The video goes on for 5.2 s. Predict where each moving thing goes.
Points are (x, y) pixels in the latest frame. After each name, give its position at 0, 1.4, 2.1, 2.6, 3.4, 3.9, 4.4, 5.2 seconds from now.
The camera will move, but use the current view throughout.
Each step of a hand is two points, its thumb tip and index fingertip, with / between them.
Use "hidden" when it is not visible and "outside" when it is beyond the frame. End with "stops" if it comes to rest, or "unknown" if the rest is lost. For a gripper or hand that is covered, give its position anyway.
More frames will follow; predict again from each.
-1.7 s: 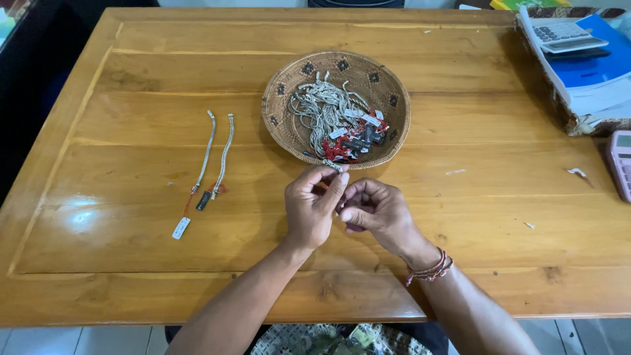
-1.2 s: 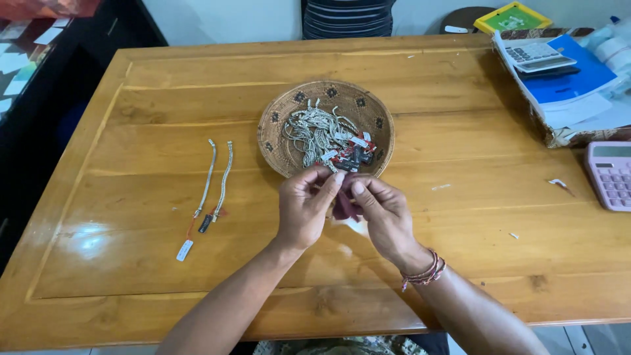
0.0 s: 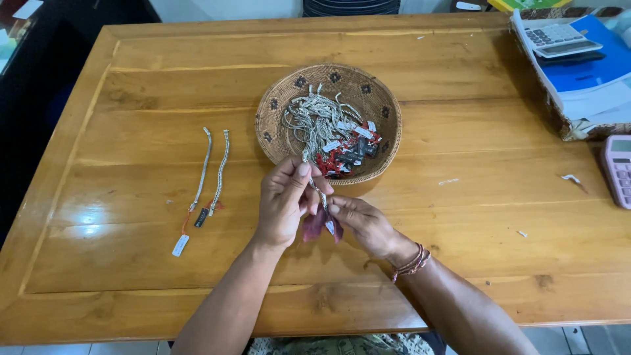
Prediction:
silver chain bracelet: (319, 193) (322, 216) (341, 212) (323, 249) (330, 202) (334, 202) (319, 216) (322, 218)
maroon polishing cloth: (321, 225) (353, 229) (357, 182) (328, 185) (359, 180) (335, 190) (339, 216) (344, 219)
left hand: (307, 164)/(318, 173) (307, 207)/(307, 216) (340, 202)/(348, 220) (322, 193)/(335, 206) (329, 203)/(341, 200) (334, 209)/(341, 198) (340, 213)/(343, 218) (334, 214)/(337, 225)
right hand: (329, 205)/(322, 221) (344, 212)/(344, 231) (363, 171)/(350, 179) (327, 209)/(324, 192) (373, 175)/(364, 165) (341, 190)/(335, 182) (339, 200)/(334, 201) (336, 200)/(336, 208)

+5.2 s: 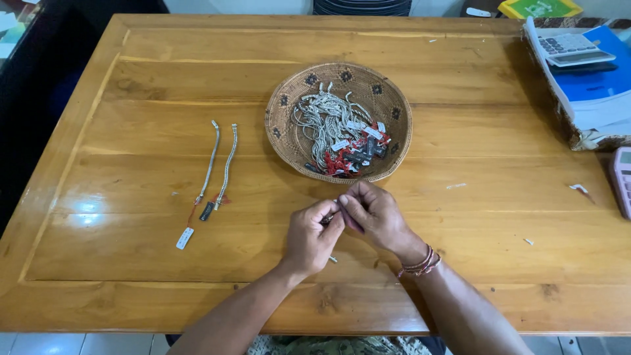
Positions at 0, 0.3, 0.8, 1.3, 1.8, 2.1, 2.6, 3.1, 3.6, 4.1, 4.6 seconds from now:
silver chain bracelet: (329, 216) (326, 215) (330, 214) (333, 260) (337, 261) (336, 262) (331, 267) (332, 268) (340, 207) (327, 277) (326, 279)
maroon polishing cloth: (351, 218) (351, 217) (352, 215) (350, 216) (350, 213) (350, 215) (340, 205) (341, 206) (364, 180) (340, 203) (339, 201)
right hand: (344, 198)/(343, 206) (342, 201)/(342, 205) (345, 191)/(346, 206) (345, 200)/(342, 206) (349, 190)/(345, 203) (347, 193)/(343, 207) (340, 201)/(335, 202) (343, 195)/(337, 202) (366, 170)/(360, 171) (339, 194)/(340, 209) (336, 200)/(336, 207)

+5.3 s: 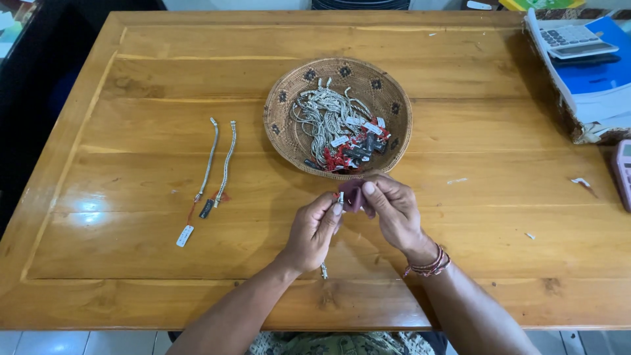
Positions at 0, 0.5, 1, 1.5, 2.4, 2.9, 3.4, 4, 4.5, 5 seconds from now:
silver chain bracelet: (339, 200) (339, 201) (322, 267) hidden hidden hidden (349, 209) (343, 221) (332, 221) (341, 213)
maroon polishing cloth: (353, 194) (348, 195) (346, 206) (344, 196) (348, 197) (349, 190) (366, 197) (365, 211) (360, 192) (360, 204)
left hand: (339, 205)/(350, 216) (342, 204)/(353, 214) (349, 206)/(349, 221) (342, 206)/(339, 218) (342, 214)/(338, 225) (344, 212)/(334, 227) (346, 217)/(344, 224) (340, 219)/(334, 239) (325, 195)/(327, 217) (340, 202)/(348, 211)
right hand: (362, 180)/(353, 202) (345, 195)/(344, 203) (349, 192)/(343, 207) (347, 192)/(341, 202) (345, 196)/(347, 205) (344, 194)/(347, 211) (368, 193)/(349, 187) (349, 225)/(348, 222) (358, 197)/(355, 203) (344, 209)/(346, 212)

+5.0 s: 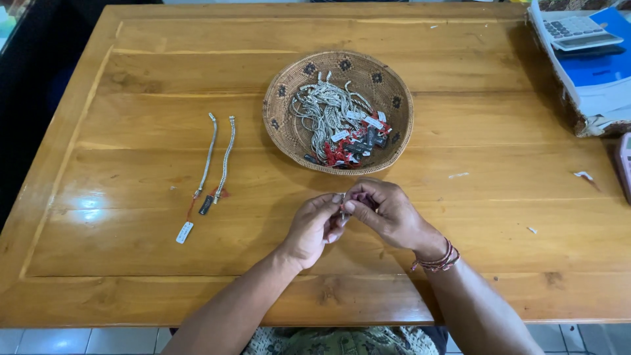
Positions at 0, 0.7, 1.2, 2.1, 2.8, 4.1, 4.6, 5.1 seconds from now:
silver chain bracelet: (342, 209) (327, 196) (338, 206) (337, 191) (326, 198) hidden (352, 203) (347, 204)
maroon polishing cloth: (361, 199) (357, 196) (341, 211) (334, 218) (328, 212) (347, 203) (360, 190) (352, 194)
left hand: (340, 198)/(348, 207) (324, 188)/(334, 198) (331, 195)/(344, 206) (329, 195)/(340, 207) (320, 184)/(328, 195) (343, 204)/(352, 217) (350, 206)/(352, 214) (350, 209)/(346, 209)
right hand: (345, 205)/(347, 208) (358, 192)/(354, 184) (348, 189)/(349, 192) (334, 202)/(341, 206) (332, 202)/(334, 188) (349, 190)/(344, 199) (366, 172)/(358, 190) (356, 183)/(352, 203)

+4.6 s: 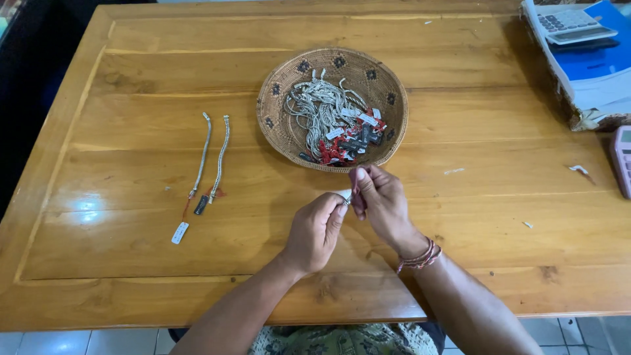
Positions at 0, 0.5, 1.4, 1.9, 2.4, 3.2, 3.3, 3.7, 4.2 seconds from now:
silver chain bracelet: (346, 200) (342, 201) (339, 196) hidden hidden hidden (340, 199) (339, 211) (338, 225)
maroon polishing cloth: (355, 187) (347, 192) (358, 181) (350, 186) (336, 196) (346, 184) (349, 175) (339, 200) (336, 211)
left hand: (344, 204)/(347, 211) (345, 207)/(341, 206) (334, 202)/(337, 204) (338, 203)/(345, 210) (325, 201)/(337, 206) (336, 206)/(343, 212) (333, 200)/(345, 204) (328, 204)/(337, 210) (320, 192)/(337, 205)
right hand: (360, 169)/(353, 187) (350, 180)/(347, 200) (363, 170)/(355, 188) (341, 184)/(347, 197) (339, 191)/(335, 201) (345, 186)/(351, 199) (354, 171)/(349, 191) (334, 191)/(332, 198) (323, 201)/(327, 186)

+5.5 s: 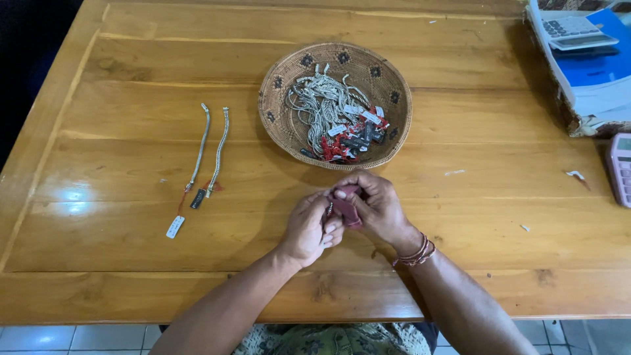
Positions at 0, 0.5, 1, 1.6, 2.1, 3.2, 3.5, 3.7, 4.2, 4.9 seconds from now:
silver chain bracelet: (329, 210) (330, 206) (331, 202) (180, 84) (160, 128) (167, 153) (168, 151) (169, 151) (162, 188) (183, 111)
maroon polishing cloth: (347, 207) (346, 204) (372, 163) (373, 155) (369, 157) (368, 161) (367, 166) (384, 176) (385, 190) (377, 195)
left hand: (331, 191)/(342, 206) (336, 194)/(337, 215) (324, 185)/(333, 213) (162, 47)/(176, 53) (135, 108)/(144, 106) (147, 165)/(142, 167) (165, 174)/(155, 165) (148, 175)/(147, 171) (192, 137)/(185, 106) (207, 148)/(203, 115)
right hand: (337, 192)/(337, 188) (342, 184)/(338, 195) (391, 147)/(382, 168) (393, 143)/(390, 155) (392, 142)/(387, 159) (388, 146)/(385, 165) (384, 149)/(380, 168) (403, 154)/(396, 178) (398, 176)/(396, 187) (391, 184)/(390, 189)

